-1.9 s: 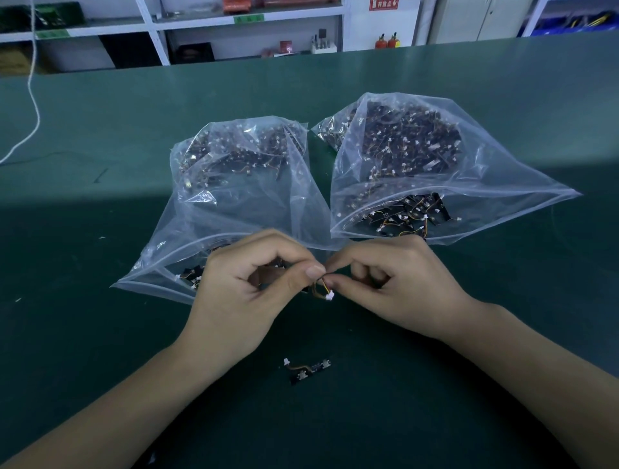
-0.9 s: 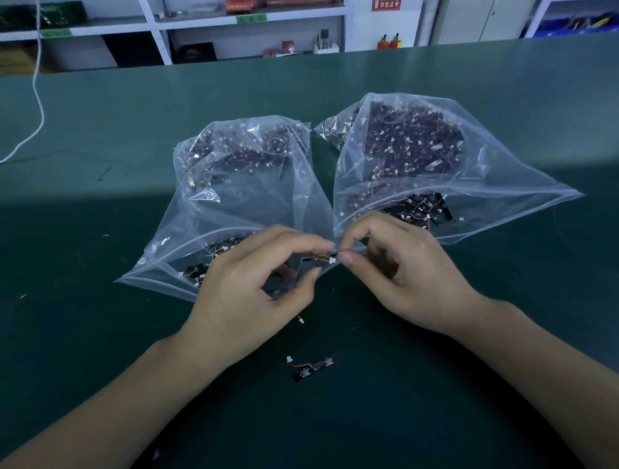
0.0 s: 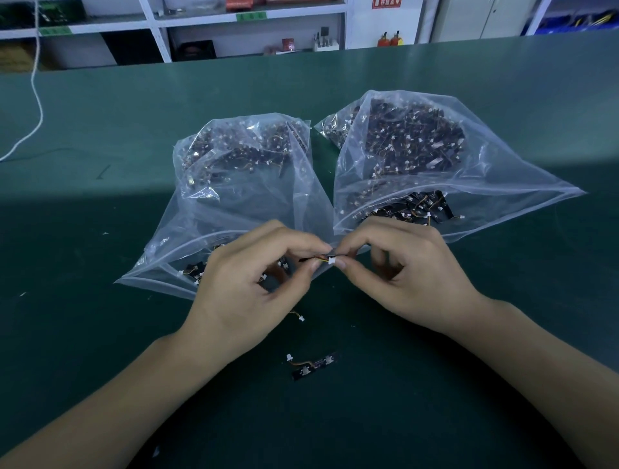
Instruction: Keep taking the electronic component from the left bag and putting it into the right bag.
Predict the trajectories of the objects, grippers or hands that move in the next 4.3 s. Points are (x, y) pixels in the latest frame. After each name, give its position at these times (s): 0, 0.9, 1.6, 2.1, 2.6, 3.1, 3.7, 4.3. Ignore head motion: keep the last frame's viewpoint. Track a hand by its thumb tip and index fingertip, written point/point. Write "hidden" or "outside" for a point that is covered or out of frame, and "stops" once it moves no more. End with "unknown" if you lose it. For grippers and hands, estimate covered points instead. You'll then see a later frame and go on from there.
small black circuit board with wire and white plug: (324, 257) (326, 255) (326, 258) (377, 217) (404, 206) hidden hidden hidden
small black circuit board with wire and white plug: (275, 275) (274, 277) (274, 277) (275, 277) (280, 290) (276, 301) (286, 300) (320, 283)
left hand: (311, 260)/(323, 247) (310, 260)/(322, 239) (308, 260)/(323, 247) (303, 257)/(315, 251) (320, 296)/(292, 300) (321, 321)/(305, 318) (322, 296)/(307, 297) (321, 261)/(325, 267)
right hand: (340, 253)/(341, 256) (342, 252)/(342, 250) (341, 257)/(343, 257) (390, 229)/(396, 231) (408, 215)/(403, 205) (392, 229)/(384, 238) (369, 243)/(355, 245) (328, 285)/(327, 243)

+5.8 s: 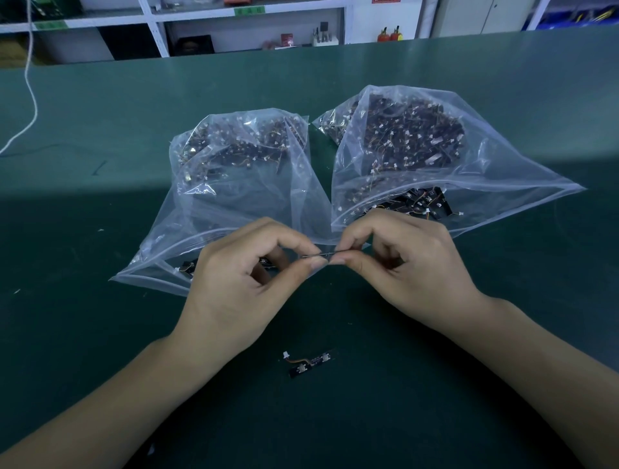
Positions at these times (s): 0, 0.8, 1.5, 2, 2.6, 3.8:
small black circuit board with wire and white plug: (324, 254) (341, 245) (398, 200) hidden hidden hidden
small black circuit board with wire and white plug: (309, 364) (309, 364) (309, 364) (309, 364) (311, 325) (323, 257)
left hand: (317, 258)/(310, 259) (320, 270)/(313, 223) (319, 268)/(315, 269) (332, 378)/(318, 345) (335, 341)/(332, 337) (316, 245)/(310, 256)
right hand: (335, 247)/(343, 246) (354, 240)/(359, 238) (401, 202)/(401, 194) (387, 206)/(414, 231) (361, 225)/(384, 247) (336, 254)/(338, 255)

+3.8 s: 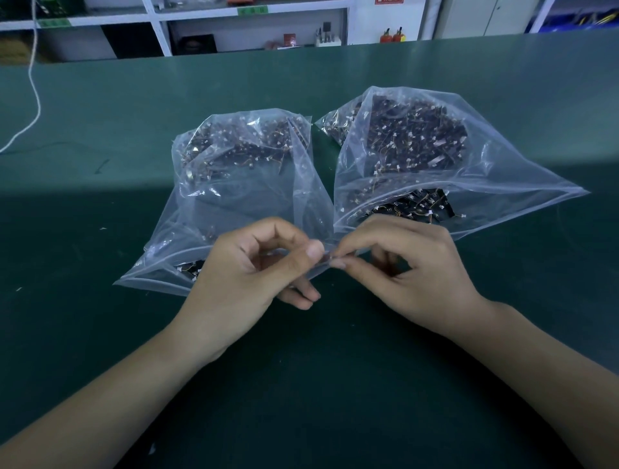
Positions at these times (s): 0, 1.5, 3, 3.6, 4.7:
small black circuit board with wire and white plug: (326, 258) (327, 248) (404, 206) hidden hidden
small black circuit board with wire and white plug: hidden hidden hidden (279, 255) (325, 255)
left hand: (319, 246)/(313, 257) (311, 255)/(309, 251) (287, 262)/(283, 247) (280, 251)/(292, 246) (306, 250)/(313, 248)
right hand: (339, 255)/(341, 256) (343, 243)/(347, 243) (403, 208)/(395, 212) (385, 221)/(375, 220) (343, 251)/(344, 251)

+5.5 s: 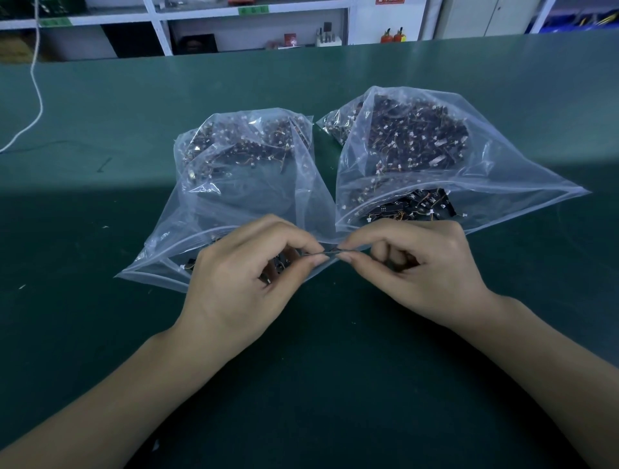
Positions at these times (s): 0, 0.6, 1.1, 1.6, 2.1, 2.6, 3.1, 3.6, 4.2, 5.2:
small black circuit board with wire and white plug: (328, 251) (328, 253) (329, 257) (368, 215) (405, 203) hidden hidden hidden hidden hidden
small black circuit board with wire and white plug: hidden hidden hidden hidden hidden (278, 254) (310, 242) (332, 257) (328, 249) (329, 252)
left hand: (314, 253)/(310, 255) (312, 254)/(309, 255) (315, 256)/(311, 258) (305, 245)/(288, 264) (301, 268)/(287, 248) (293, 263)/(285, 245) (300, 247)/(314, 231) (322, 258)/(313, 221) (318, 255)/(311, 248) (310, 257)/(310, 259)
right hand: (348, 246)/(350, 241) (349, 246)/(348, 243) (349, 252)/(351, 252) (384, 217)/(388, 219) (400, 208)/(398, 202) (386, 216)/(382, 219) (355, 241)/(347, 231) (339, 257)/(341, 246) (352, 238)/(354, 239) (347, 244)/(352, 244)

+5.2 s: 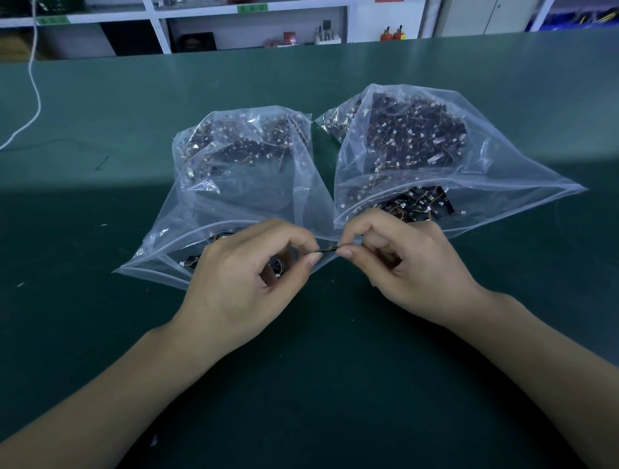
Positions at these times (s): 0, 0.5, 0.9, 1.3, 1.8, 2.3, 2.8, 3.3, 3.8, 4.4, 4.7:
small black circuit board with wire and white plug: (327, 250) (356, 222) (388, 204) (401, 197) hidden hidden hidden hidden hidden hidden hidden
small black circuit board with wire and white plug: hidden hidden hidden hidden (265, 267) (274, 252) (334, 271) (333, 269) (334, 260) (329, 247) (337, 233)
small black circuit board with wire and white plug: hidden hidden hidden hidden hidden hidden hidden hidden (308, 268) (299, 256) (276, 253)
left hand: (308, 254)/(308, 257) (294, 232)/(284, 252) (294, 243)/(289, 246) (288, 253)/(275, 240) (302, 280)/(276, 263) (295, 255)/(284, 254) (334, 276)/(325, 270) (330, 268)/(323, 260) (326, 279)/(318, 259) (319, 261)/(309, 244) (307, 248)/(302, 244)
right hand: (345, 241)/(350, 241) (374, 219)/(378, 221) (395, 203)/(398, 206) (406, 202)/(402, 194) (390, 212)/(385, 210) (381, 216)/(375, 213) (339, 259)/(331, 239) (338, 266)/(334, 264) (344, 252)/(335, 248) (345, 240)/(343, 237) (356, 227)/(352, 225)

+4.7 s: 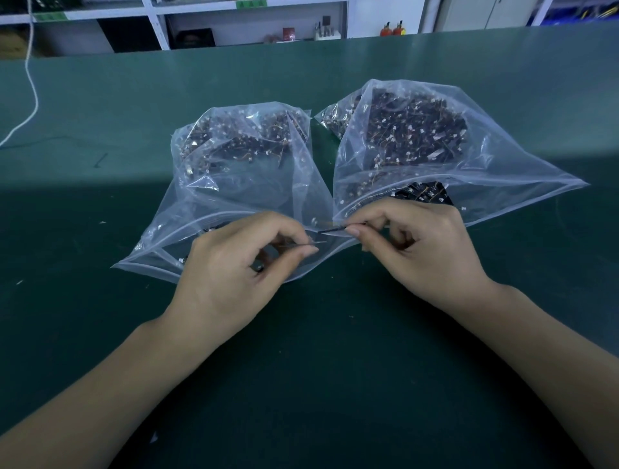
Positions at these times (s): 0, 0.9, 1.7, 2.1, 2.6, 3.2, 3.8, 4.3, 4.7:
small black circuit board with wire and white plug: (337, 229) (326, 235) (327, 241) (327, 243) (326, 247) (326, 249) (326, 249) (364, 207) (389, 207)
small black circuit board with wire and white plug: (276, 250) (267, 254) (267, 264) (270, 266) (273, 267) (274, 269) (274, 270) (268, 269) (270, 278)
left hand: (306, 244)/(302, 240) (310, 237)/(295, 236) (307, 241)/(307, 236) (307, 244)/(309, 239) (310, 246)/(310, 242) (315, 248)/(313, 246) (314, 246)/(310, 244) (314, 243)/(291, 265) (321, 256)/(305, 264)
right hand: (356, 223)/(352, 221) (349, 231)/(345, 226) (344, 239)/(346, 236) (344, 238)/(349, 239) (343, 243)/(348, 242) (344, 246)/(349, 245) (343, 247)/(346, 244) (378, 215)/(386, 217) (389, 209)/(394, 211)

